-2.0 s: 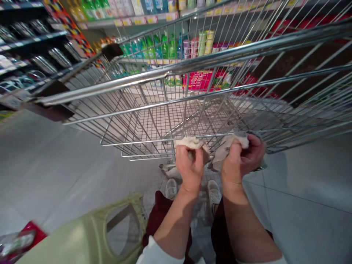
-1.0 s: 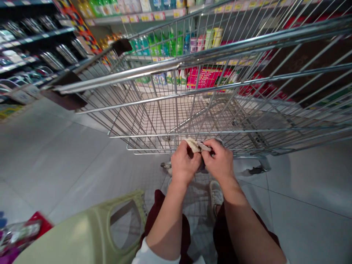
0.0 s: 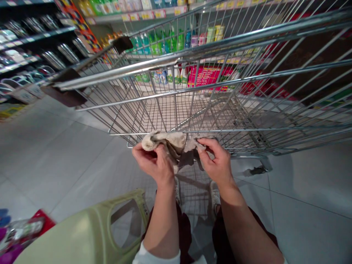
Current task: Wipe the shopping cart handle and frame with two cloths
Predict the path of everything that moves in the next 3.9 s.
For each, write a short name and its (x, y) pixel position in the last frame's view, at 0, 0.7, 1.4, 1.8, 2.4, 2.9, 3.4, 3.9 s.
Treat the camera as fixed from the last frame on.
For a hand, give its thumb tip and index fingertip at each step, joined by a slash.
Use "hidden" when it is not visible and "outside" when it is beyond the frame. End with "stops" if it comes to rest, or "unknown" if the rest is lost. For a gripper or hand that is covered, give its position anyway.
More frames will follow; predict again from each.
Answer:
cream cloth: (166, 142) (167, 143) (174, 140) (196, 142) (182, 145) (169, 144) (172, 143) (171, 136)
grey patterned cloth: (193, 149) (192, 150) (195, 149) (215, 143) (208, 147) (207, 138) (206, 143) (206, 135)
metal wire shopping cart: (206, 95) (206, 95) (206, 97) (216, 96) (225, 94) (226, 94) (223, 92) (222, 93)
left hand: (159, 145)/(150, 145) (159, 143)/(152, 143) (176, 141)/(174, 141) (195, 142)/(192, 142) (175, 142)/(176, 142) (160, 143)/(159, 142) (179, 139)/(176, 140) (179, 139)/(175, 139)
right hand: (199, 149)/(195, 142) (192, 152)/(186, 147) (194, 148)/(189, 143) (215, 141)/(214, 137) (210, 144)/(206, 140) (202, 146)/(198, 143) (199, 145)/(198, 145) (197, 147)/(195, 143)

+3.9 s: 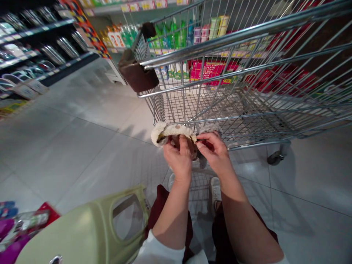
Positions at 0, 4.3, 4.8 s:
grey patterned cloth: (208, 132) outside (345, 82)
metal wire shopping cart: (227, 87) (260, 92) (263, 92)
right hand: (198, 144)/(196, 140) outside outside

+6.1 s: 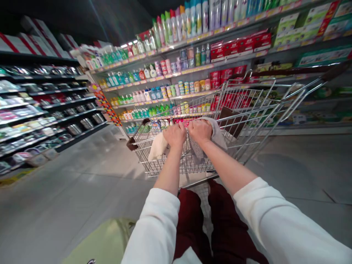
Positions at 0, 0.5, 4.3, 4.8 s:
cream cloth: (159, 145) (146, 146) hidden hidden
grey patterned cloth: (206, 139) (217, 137) (231, 132) (228, 134)
left hand: (178, 122)/(177, 129) (170, 128)/(168, 135) unknown
right hand: (192, 121)/(193, 126) (210, 117)/(212, 122) (227, 123)/(224, 119) unknown

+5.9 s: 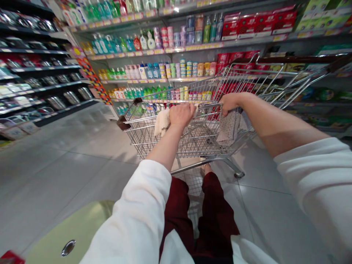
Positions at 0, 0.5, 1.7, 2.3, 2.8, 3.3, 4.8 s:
cream cloth: (163, 122) (116, 129) (148, 126) (130, 131) (131, 130) (130, 131) (179, 126)
grey patterned cloth: (229, 127) hidden (230, 127) (224, 122) (231, 116) (233, 117) (228, 130)
left hand: (191, 104)/(186, 110) (137, 115)/(137, 121) (173, 109)/(172, 114) (154, 112)/(154, 120) (154, 113)/(155, 120) (154, 113)/(155, 120) (217, 110)/(211, 115)

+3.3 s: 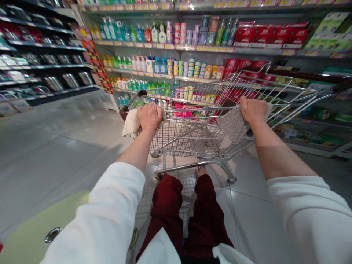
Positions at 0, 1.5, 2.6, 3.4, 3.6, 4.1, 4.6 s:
cream cloth: (132, 122) (183, 124) (137, 122) (165, 122) stops
grey patterned cloth: (237, 123) (231, 135) (227, 133) (228, 132) (228, 132) (247, 120) hidden
metal wire shopping cart: (194, 126) (201, 131) stops
left hand: (159, 108)/(159, 115) (224, 113)/(217, 118) (161, 104)/(162, 113) (199, 108)/(195, 114) stops
right hand: (243, 99)/(246, 106) (238, 108)/(234, 116) (234, 107)/(232, 117) (236, 109)/(235, 116) (236, 110)/(235, 116) (228, 124)/(232, 115) unknown

